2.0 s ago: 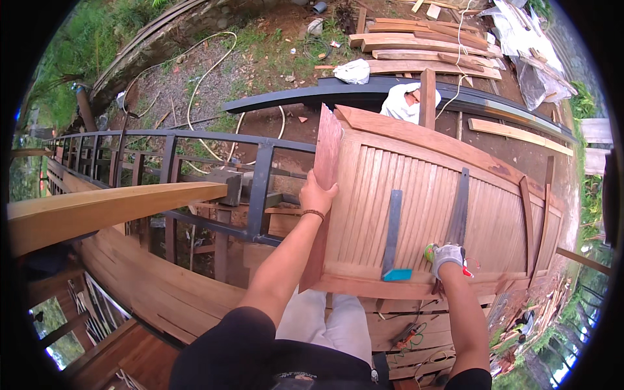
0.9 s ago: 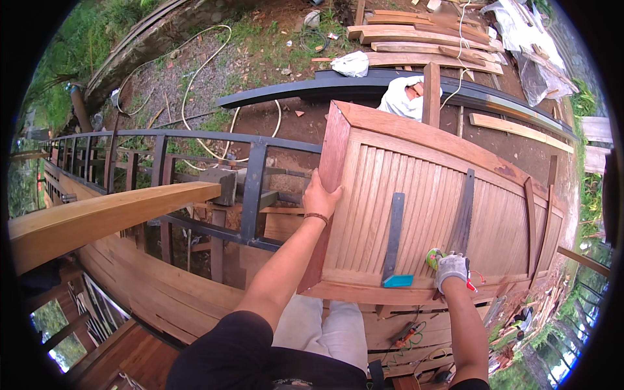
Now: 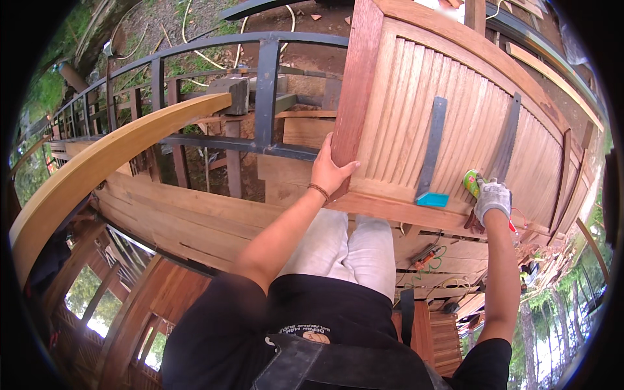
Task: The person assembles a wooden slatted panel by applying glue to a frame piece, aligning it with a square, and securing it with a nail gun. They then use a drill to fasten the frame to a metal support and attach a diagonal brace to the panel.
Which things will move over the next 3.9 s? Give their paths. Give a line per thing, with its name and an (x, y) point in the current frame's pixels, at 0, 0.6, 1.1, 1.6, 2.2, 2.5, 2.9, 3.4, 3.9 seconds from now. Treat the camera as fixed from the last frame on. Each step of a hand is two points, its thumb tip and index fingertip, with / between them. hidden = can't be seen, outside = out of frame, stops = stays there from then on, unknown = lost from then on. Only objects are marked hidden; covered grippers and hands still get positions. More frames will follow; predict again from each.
reddish mitered wooden frame piece: (354, 105) (353, 93) (355, 101) (356, 99) (355, 106) (355, 98) (353, 95) (355, 93) (357, 79)
left hand: (357, 164)/(330, 133) (356, 162)/(330, 133) (358, 162)/(329, 132) (359, 161)/(329, 133) (307, 120)/(325, 123) (319, 109)/(336, 118) (341, 82)/(341, 87) (365, 67)/(339, 66) (365, 67)/(341, 71)
right hand: (485, 204)/(483, 182) (482, 202)/(480, 177) (485, 202)/(483, 180) (486, 205)/(482, 179) (485, 205)/(483, 180) (483, 202)/(483, 180) (480, 198)/(481, 180) (463, 176)/(469, 164) (378, 31)/(381, 7)

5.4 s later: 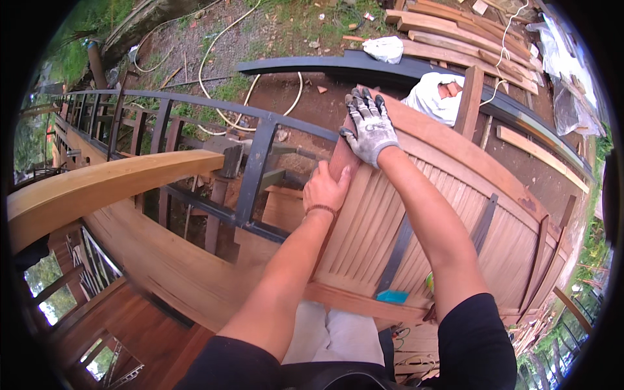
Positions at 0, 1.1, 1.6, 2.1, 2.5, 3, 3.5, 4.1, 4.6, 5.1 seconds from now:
reddish mitered wooden frame piece: (338, 177) (335, 194) (332, 199) (331, 199) (333, 203) (332, 202) (330, 204) (331, 203) (330, 204) (333, 197)
try square with turquoise handle: (396, 258) (396, 258) (400, 254) (408, 257) (353, 235) (346, 234) (343, 232) (342, 231) (341, 231) (357, 234)
left hand: (348, 168)/(327, 169) (354, 165)/(330, 157) (326, 220)/(310, 210) (328, 221)/(314, 201) (331, 221)/(317, 201) (329, 220)/(315, 200) stops
right hand: (348, 129)/(353, 98) (278, 314)/(280, 295) (382, 278)/(407, 266) (392, 274)/(397, 264) (345, 261)/(352, 250) (340, 264)/(350, 253) (334, 266)/(344, 254) (331, 264)/(342, 254) (331, 264)/(340, 254) (347, 274)/(360, 262)

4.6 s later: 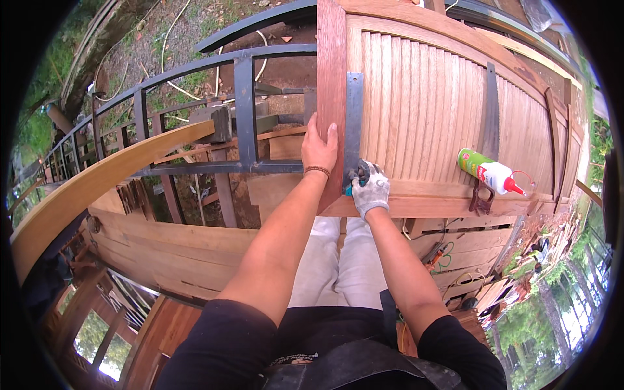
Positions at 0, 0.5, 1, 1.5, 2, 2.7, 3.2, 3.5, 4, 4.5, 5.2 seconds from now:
reddish mitered wooden frame piece: (331, 102) (332, 94) (336, 106) (328, 108) (326, 110) (323, 113) (323, 113) (323, 113) (326, 112) (337, 99) (335, 95)
try square with turquoise handle: (353, 134) (371, 131) stops
orange pneumatic nail gun: (434, 255) (434, 255) (434, 255) (434, 255) (436, 258) (427, 269) (421, 259) (443, 274) (423, 245) (371, 215) (397, 159)
green coiled air hose: hidden hidden (433, 305) (433, 305) (433, 305) (436, 309) (443, 330) (443, 342) (408, 349) (347, 316) (359, 299)
left hand: (334, 126)/(314, 115) (333, 125)/(313, 113) (315, 114)/(295, 107) (297, 101)/(274, 100) (275, 246)/(261, 244) (418, 278)/(413, 281) (417, 325)/(415, 324) (403, 333)/(404, 331) (315, 125)/(297, 119) (351, 112)/(326, 98) (351, 117)/(319, 92)
right hand: (354, 175)/(361, 162) (375, 180)/(384, 162) (374, 178)/(373, 170) (402, 255)/(407, 250) (448, 257)/(445, 259) (423, 303)/(420, 300) (430, 265)/(422, 264) (449, 275)/(445, 272) (413, 260)/(417, 254) (363, 230)/(370, 228) (386, 166)/(390, 163)

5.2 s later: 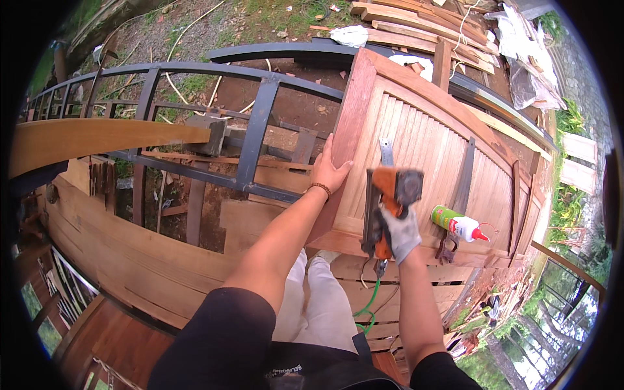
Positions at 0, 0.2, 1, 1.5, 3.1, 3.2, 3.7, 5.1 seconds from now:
reddish mitered wooden frame piece: (346, 141) (348, 141) (349, 129) (349, 135) (343, 146) (348, 144) (341, 156) (331, 161)
orange pneumatic nail gun: (390, 205) (400, 141) (394, 89) (390, 89) (365, 181) (370, 178) (379, 205) (322, 284)
green coiled air hose: (368, 312) (378, 277) (397, 221) (394, 231) (350, 304) (350, 303) (346, 318) hidden
left hand: (351, 164)/(329, 134) (351, 164)/(330, 133) (352, 169)/(332, 138) (353, 166)/(334, 139) (326, 221)/(314, 198) (329, 220)/(318, 197) (318, 211)/(312, 197) (330, 152)/(328, 143)
right hand: (379, 210)/(382, 208) (390, 137)/(390, 140) (386, 91)/(389, 94) (383, 91)/(384, 95) (357, 181)/(359, 180) (362, 175)/(366, 170) (368, 213)/(373, 208) (317, 279)/(322, 269)

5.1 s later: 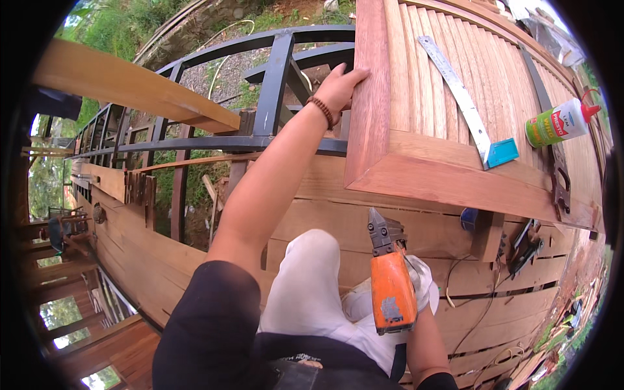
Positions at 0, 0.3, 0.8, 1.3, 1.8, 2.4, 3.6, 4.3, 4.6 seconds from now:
reddish mitered wooden frame piece: (371, 83) (379, 74) (383, 74) (384, 73) (384, 73) (384, 72) (380, 70) (365, 89) (366, 73)
orange pneumatic nail gun: (391, 275) (381, 248) (378, 240) (376, 238) (377, 240) (376, 235) (418, 256) (448, 305) (433, 318)
green coiled air hose: hidden hidden hidden hidden hidden hidden hidden (401, 381) outside
left hand: (364, 67)/(362, 69) (373, 58)/(386, 64) (373, 59)/(384, 64) (374, 59)/(385, 62) (374, 60)/(386, 64) (371, 58)/(382, 61) (388, 53)/(360, 37) (388, 70)/(347, 58) (387, 75)/(351, 68)
right hand: (385, 281)/(391, 263) (375, 257)/(382, 242) (379, 242)/(373, 232) (386, 238)/(371, 230) (389, 240)/(374, 230) (382, 226)/(368, 226) (421, 253)/(410, 247) (435, 315)/(441, 303) (430, 332)/(429, 318)

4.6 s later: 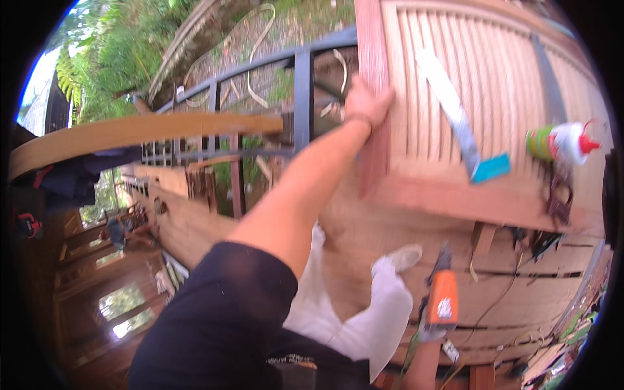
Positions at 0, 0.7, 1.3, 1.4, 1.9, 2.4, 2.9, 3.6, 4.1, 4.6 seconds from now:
reddish mitered wooden frame piece: (375, 88) (393, 75) (393, 60) stops
orange pneumatic nail gun: (441, 291) (407, 265) (308, 26) (305, 26) (316, 8) (315, 1) (317, 1) (313, 28) (446, 62) (432, 86)
green coiled air hose: (409, 356) (381, 363) (364, 263) (363, 233) (353, 217) (335, 190) (329, 192) (322, 246) (400, 290) (407, 285)
left hand: (392, 90)/(362, 84) (417, 102)/(383, 87) (312, 32)/(327, 36) (310, 33)/(323, 35) (304, 72)/(315, 89) stops
right hand: (436, 302)/(438, 290) (374, 289)/(396, 281) (339, 63)/(355, 26) (332, 63)/(352, 28) (333, 41)/(355, 15) (329, 29)/(354, 6) (329, 30)/(354, 11) (315, 62)/(342, 29) (444, 99)/(480, 76) outside

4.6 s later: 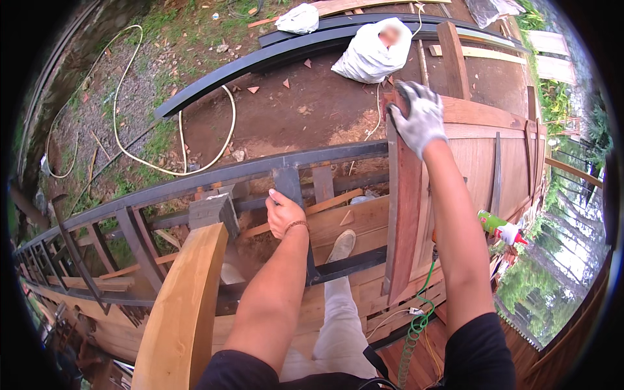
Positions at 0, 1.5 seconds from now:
left hand: (272, 189)/(275, 197) (253, 160)/(238, 166)
right hand: (393, 105)/(404, 83) (357, 296)/(358, 288)

